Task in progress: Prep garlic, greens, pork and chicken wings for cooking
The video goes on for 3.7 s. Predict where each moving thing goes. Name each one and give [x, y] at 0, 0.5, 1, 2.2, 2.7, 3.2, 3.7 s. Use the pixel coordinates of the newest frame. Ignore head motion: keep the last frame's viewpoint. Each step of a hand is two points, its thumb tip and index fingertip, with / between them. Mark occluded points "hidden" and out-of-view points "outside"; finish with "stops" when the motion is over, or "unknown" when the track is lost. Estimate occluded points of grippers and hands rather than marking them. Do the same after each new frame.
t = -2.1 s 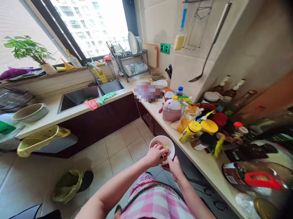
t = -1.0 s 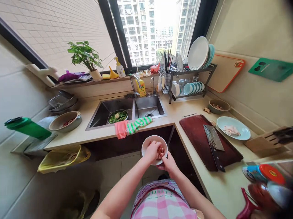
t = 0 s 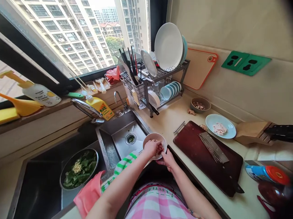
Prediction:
left hand: [159, 149]/[160, 142] [159, 151]/[161, 149] [159, 146]/[159, 141] stops

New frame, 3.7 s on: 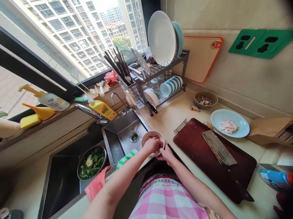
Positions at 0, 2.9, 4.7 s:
left hand: [158, 148]/[159, 142] [157, 148]/[158, 149] unknown

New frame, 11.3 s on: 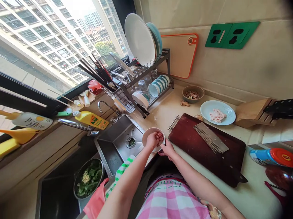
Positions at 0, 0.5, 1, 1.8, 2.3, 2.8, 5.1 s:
white bowl: [154, 140] [154, 140] [154, 140] [153, 140] [153, 141] [161, 156] hidden
raw pork pieces: [158, 137] [159, 141] [158, 140] [157, 140] [157, 140] [165, 154] hidden
right hand: [160, 145]/[160, 140] [159, 145]/[160, 140] [159, 144]/[160, 140] [159, 144]/[160, 140] [159, 145]/[159, 140] [168, 163]/[169, 154] unknown

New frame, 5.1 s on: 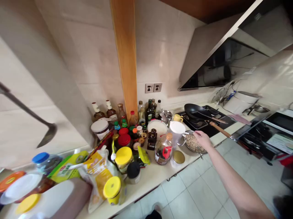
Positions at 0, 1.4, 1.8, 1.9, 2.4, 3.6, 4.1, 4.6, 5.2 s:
glass oil dispenser with yellow lid: [178, 121] hidden outside outside outside outside outside outside outside

